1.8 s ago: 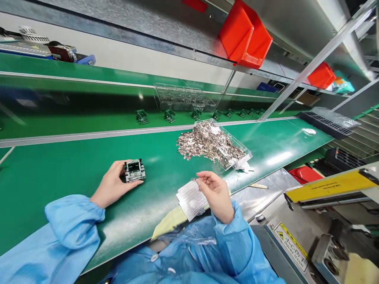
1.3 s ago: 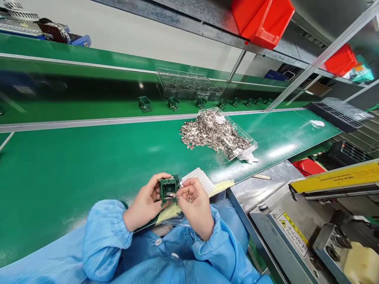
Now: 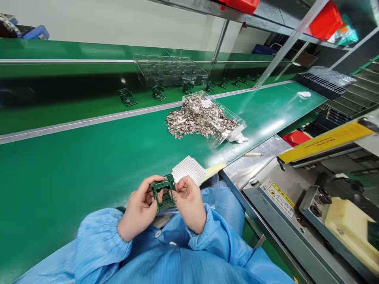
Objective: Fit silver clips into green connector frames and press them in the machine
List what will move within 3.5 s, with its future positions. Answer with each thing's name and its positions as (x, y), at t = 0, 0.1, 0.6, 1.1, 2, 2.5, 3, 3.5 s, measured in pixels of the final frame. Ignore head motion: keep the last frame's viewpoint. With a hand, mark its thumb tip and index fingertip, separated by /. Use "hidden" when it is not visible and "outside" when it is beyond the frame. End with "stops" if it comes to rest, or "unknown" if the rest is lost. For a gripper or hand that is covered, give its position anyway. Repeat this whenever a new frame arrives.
green connector frame: (163, 192) (169, 194) (200, 159) (203, 161) (195, 168) (197, 172) (212, 187) outside
left hand: (163, 193)/(163, 180) (167, 195)/(168, 181) (201, 162)/(198, 152) (205, 164)/(199, 154) (194, 172)/(192, 160) (192, 175)/(195, 163) (207, 188)/(212, 175) (378, 255)/outside
right hand: (169, 192)/(178, 189) (178, 194)/(184, 194) (197, 183)/(195, 194) (201, 187)/(196, 198) (200, 175)/(200, 176) (197, 172)/(203, 175) (214, 187)/(218, 177) outside

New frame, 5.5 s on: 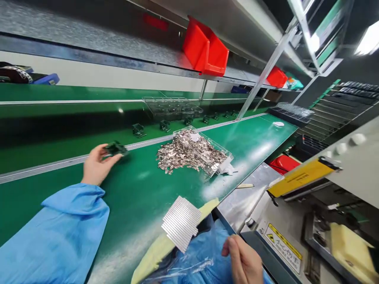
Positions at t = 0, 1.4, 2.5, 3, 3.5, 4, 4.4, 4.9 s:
green connector frame: (115, 149) (119, 133) stops
green connector frame: hidden (1, 155) (111, 205) (149, 227) (151, 235) (150, 237) (147, 244) (156, 253)
small silver clip: hidden (180, 169) (168, 216) (168, 237) (157, 245) hidden hidden hidden
left hand: (121, 153)/(108, 143) (7, 156)/outside (119, 217)/(110, 199) (151, 242)/(148, 215) (149, 247)/(151, 221) (147, 239)/(150, 221) (147, 242)/(148, 226) (154, 255)/(157, 236)
right hand: (230, 239)/(225, 254) (178, 167)/(179, 164) (175, 212)/(181, 217) (171, 232)/(168, 232) (158, 235)/(156, 242) (159, 239)/(156, 240) (150, 243)/(158, 241) (158, 255)/(167, 254)

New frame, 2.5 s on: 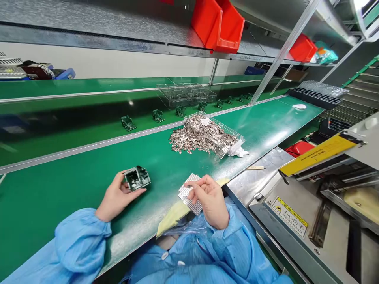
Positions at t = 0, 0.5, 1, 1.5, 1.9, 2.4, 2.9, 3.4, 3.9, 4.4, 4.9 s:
green connector frame: (137, 177) (169, 194) (171, 201) (170, 202) (169, 206) (176, 213) (199, 205) (204, 182) (202, 179) (199, 177) (200, 181)
small silver clip: (185, 185) (186, 203) (176, 209) hidden hidden hidden hidden hidden hidden hidden hidden
left hand: (144, 187)/(135, 174) (172, 205)/(168, 186) (171, 209)/(171, 190) (168, 203)/(170, 191) (168, 205)/(168, 194) (175, 215)/(176, 202) (199, 208)/(198, 195) (203, 186)/(202, 175) (202, 183)/(200, 172) (202, 181)/(196, 171) (200, 186)/(199, 174)
right hand: (192, 181)/(196, 187) (188, 199)/(185, 200) (177, 202)/(175, 206) (178, 204)/(176, 205) (171, 205)/(177, 205) (179, 213)/(186, 214) (213, 214)/(210, 219) (207, 198)/(202, 213) (205, 205)/(200, 218) (215, 204)/(210, 209) (206, 186)/(205, 186)

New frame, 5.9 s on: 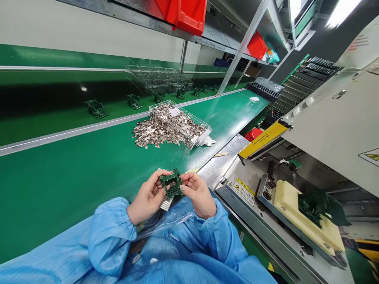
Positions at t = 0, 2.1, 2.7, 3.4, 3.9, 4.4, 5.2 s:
green connector frame: (317, 207) (224, 202) (108, 134) (63, 112) (72, 111) stops
green connector frame: (172, 184) (323, 204) stops
green connector frame: hidden hidden hidden outside outside (28, 163) (135, 193)
left hand: (170, 186)/(171, 175) (223, 215)/(232, 195) (107, 139)/(99, 126) (60, 110)/(34, 100) outside (38, 167)/(15, 155) (135, 202)/(131, 188)

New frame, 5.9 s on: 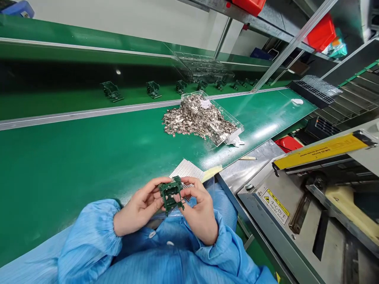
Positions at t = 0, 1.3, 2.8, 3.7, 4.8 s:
green connector frame: (172, 195) (186, 210) (197, 160) (204, 176) outside
left hand: (166, 200)/(172, 182) (188, 216)/(188, 198) (198, 166)/(194, 153) (200, 178)/(204, 166) (378, 271)/outside
right hand: (176, 196)/(176, 200) (192, 214)/(198, 214) (191, 193)/(191, 200) (205, 176)/(205, 179) outside

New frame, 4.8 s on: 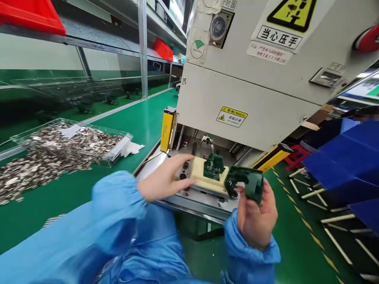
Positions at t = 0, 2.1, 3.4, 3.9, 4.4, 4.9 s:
green connector frame: (214, 166) outside outside stops
small silver clip: hidden hidden (40, 166) (17, 195) outside outside
left hand: (193, 182)/(195, 158) outside unknown
right hand: (246, 199)/(255, 178) (142, 204)/(147, 194) (27, 168)/(52, 162) unknown

